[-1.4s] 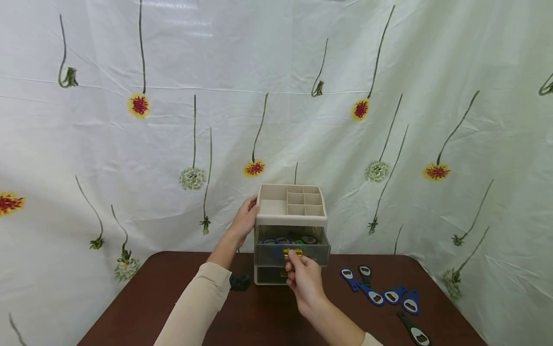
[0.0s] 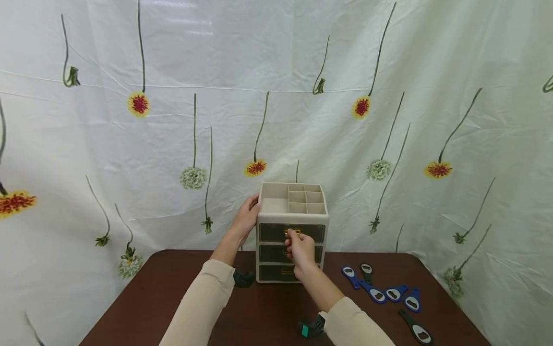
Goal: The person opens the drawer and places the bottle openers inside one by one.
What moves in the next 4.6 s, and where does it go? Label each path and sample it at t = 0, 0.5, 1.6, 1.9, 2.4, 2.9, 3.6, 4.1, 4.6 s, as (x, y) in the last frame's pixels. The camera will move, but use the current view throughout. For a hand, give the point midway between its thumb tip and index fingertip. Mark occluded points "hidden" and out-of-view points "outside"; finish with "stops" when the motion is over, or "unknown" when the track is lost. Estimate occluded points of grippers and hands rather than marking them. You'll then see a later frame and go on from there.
translucent drawer with gold handle: (290, 254) (290, 254) (289, 252) (289, 254) (290, 256) (291, 262) (291, 270) (292, 275) (292, 280)
right hand: (276, 233) (276, 232) (276, 251) unknown

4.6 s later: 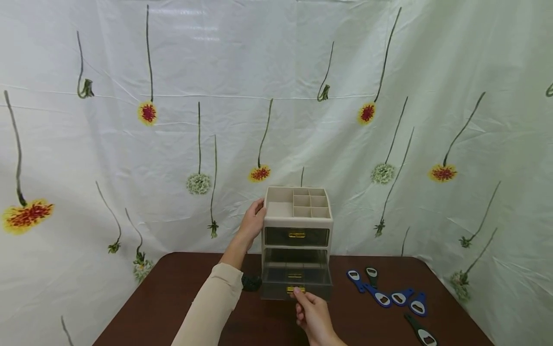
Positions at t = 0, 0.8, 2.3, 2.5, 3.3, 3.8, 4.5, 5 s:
black bottle opener: (422, 332) (422, 332) hidden (411, 318) (363, 265) (337, 252) (307, 255) (283, 261)
right hand: (281, 290) (302, 306) unknown

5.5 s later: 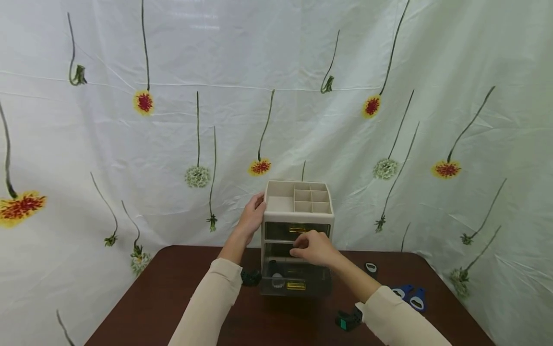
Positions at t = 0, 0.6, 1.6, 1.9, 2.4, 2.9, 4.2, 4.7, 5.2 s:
blue bottle opener: (417, 300) (417, 300) (417, 300) (417, 300) (416, 301) hidden (417, 289) (400, 261) (374, 249)
right hand: (280, 250) (305, 251) (369, 268) (382, 279) (398, 300) unknown

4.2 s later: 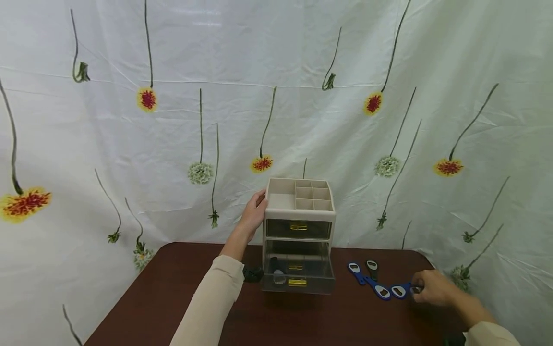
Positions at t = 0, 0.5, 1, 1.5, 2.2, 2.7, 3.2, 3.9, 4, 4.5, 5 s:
blue bottle opener: (417, 286) (400, 258) (375, 246) (349, 241) (306, 257) (296, 263) stops
right hand: (401, 291) (382, 265) (358, 249) (332, 244) (290, 260) (283, 256) (293, 253) (323, 244) (328, 244) (352, 249) (374, 258)

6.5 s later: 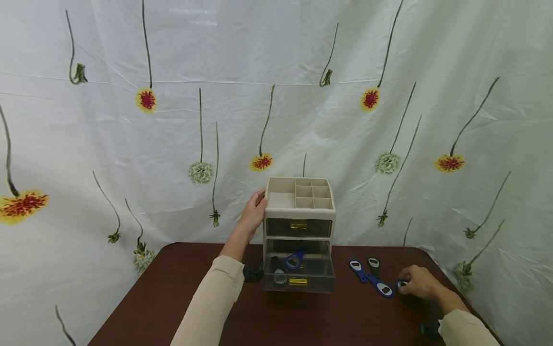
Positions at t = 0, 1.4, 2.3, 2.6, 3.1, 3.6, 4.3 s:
blue bottle opener: (404, 284) (360, 252) (316, 254) (310, 254) (306, 265) stops
right hand: (387, 282) (340, 254) (299, 259) (294, 259) (293, 258) (287, 256) (285, 268)

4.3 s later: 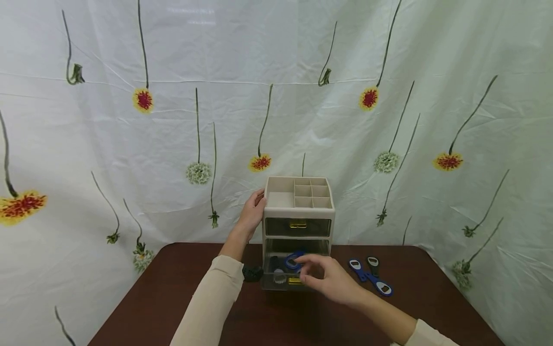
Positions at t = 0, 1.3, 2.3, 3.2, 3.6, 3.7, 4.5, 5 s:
translucent drawer with gold handle: (297, 272) (299, 269) (298, 265) (297, 259) (297, 255) (297, 254) (297, 249) (297, 247)
right hand: (285, 269) (289, 277) (288, 267) (287, 260) (287, 255) (288, 254) (287, 247) (287, 246)

